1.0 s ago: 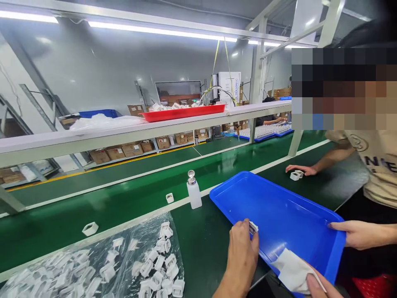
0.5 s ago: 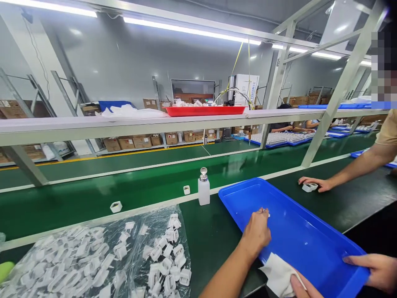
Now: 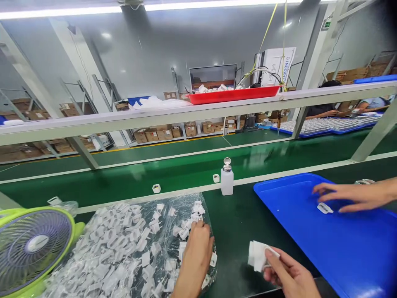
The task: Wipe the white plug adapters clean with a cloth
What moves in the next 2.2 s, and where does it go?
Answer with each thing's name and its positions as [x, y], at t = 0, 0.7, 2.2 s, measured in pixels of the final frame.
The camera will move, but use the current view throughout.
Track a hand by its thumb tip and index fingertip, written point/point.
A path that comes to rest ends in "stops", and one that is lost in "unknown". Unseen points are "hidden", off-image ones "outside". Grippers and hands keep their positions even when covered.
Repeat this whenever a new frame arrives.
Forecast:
white wiping cloth: hidden [259, 258] [257, 248]
left hand: [209, 237]/[214, 234] [207, 257]/[217, 263] [237, 255]/[248, 250]

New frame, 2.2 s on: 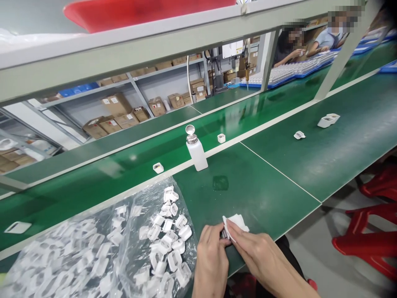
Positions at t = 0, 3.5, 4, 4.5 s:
white wiping cloth: [236, 224] [254, 129] [328, 137] [282, 180]
white plug adapter: [223, 234] hidden hidden [215, 243]
white hollow charger housing: hidden [261, 115] [345, 128] [341, 131]
right hand: [240, 241]/[221, 221] [256, 122]/[258, 116] [332, 129]/[333, 128] [277, 188]/[269, 188]

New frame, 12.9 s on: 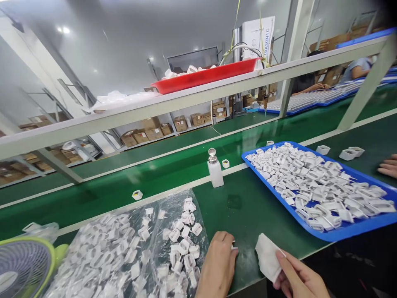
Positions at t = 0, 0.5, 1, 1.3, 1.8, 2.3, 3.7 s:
white wiping cloth: hidden [246, 250] [248, 258] [242, 245] [247, 256] hidden [336, 249]
white plug adapter: [233, 246] [235, 259] [233, 254] [233, 254] [242, 268] [236, 254] [242, 255]
left hand: [230, 251]/[237, 244] [228, 263]/[240, 253] [226, 263]/[239, 251] [228, 264]/[239, 252] [248, 278]/[238, 259] [240, 260]/[233, 250] [242, 258]/[242, 247]

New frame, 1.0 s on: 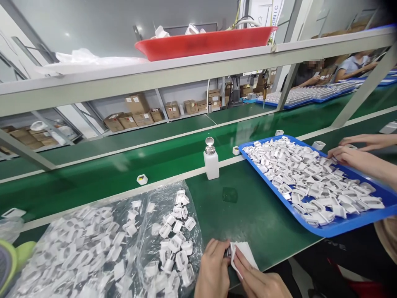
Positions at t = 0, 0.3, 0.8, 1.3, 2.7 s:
white wiping cloth: [244, 255] [239, 242] [246, 256] hidden [334, 247]
white plug adapter: [228, 251] [228, 251] [241, 270] [234, 254] [237, 251]
left hand: [220, 260]/[235, 247] [222, 261]/[235, 249] [247, 281]/[237, 259] [239, 261]/[230, 249] [238, 255]/[237, 242]
right hand: [247, 278]/[230, 258] [239, 256]/[224, 240] [254, 266]/[238, 265] unknown

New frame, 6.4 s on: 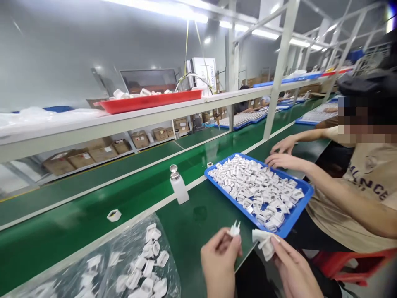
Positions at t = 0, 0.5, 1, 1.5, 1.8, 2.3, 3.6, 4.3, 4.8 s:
white wiping cloth: [264, 243] [278, 245] [228, 246] [222, 246] [220, 245] [214, 247] [238, 297] outside [215, 274]
left hand: [239, 231]/[239, 231] [255, 206]/[261, 209] [223, 249]/[220, 241] [221, 262]/[210, 232] [214, 251]/[214, 242] [221, 253]/[227, 253] outside outside/[247, 289] [204, 245]/[210, 246]
right hand: [269, 238]/[263, 235] [278, 241]/[266, 227] [222, 235]/[233, 248] [219, 232]/[218, 237] [216, 234]/[217, 240] [212, 254]/[207, 249] outside/[229, 291] outside/[209, 236] [222, 261]/[219, 260]

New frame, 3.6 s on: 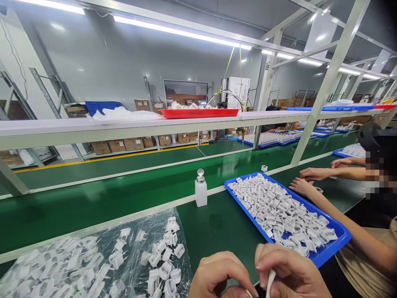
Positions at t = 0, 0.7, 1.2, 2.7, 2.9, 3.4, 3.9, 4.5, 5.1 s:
white wiping cloth: [269, 284] [264, 294] [238, 270] [228, 214] [230, 204] [223, 192] [223, 190] [224, 189] [231, 192]
white dispenser bottle with metal cap: [201, 191] [201, 191] [201, 191] [199, 187] [201, 185] [201, 180] [203, 174] [202, 174] [213, 190]
left hand: [252, 294]/[266, 297] [263, 297]/[273, 285] [232, 241]/[233, 247] [203, 187]/[197, 184] [202, 187]/[199, 181] [199, 185]/[208, 171] [199, 179]/[212, 165] [198, 179]/[210, 164] [214, 197]/[213, 183]
right hand: [272, 295]/[259, 279] [242, 289]/[238, 235] [247, 260]/[241, 261] [226, 208]/[226, 210] [230, 196]/[228, 199] [226, 184]/[223, 185] [229, 182]/[225, 181] [229, 181]/[226, 180] [235, 185]/[232, 185]

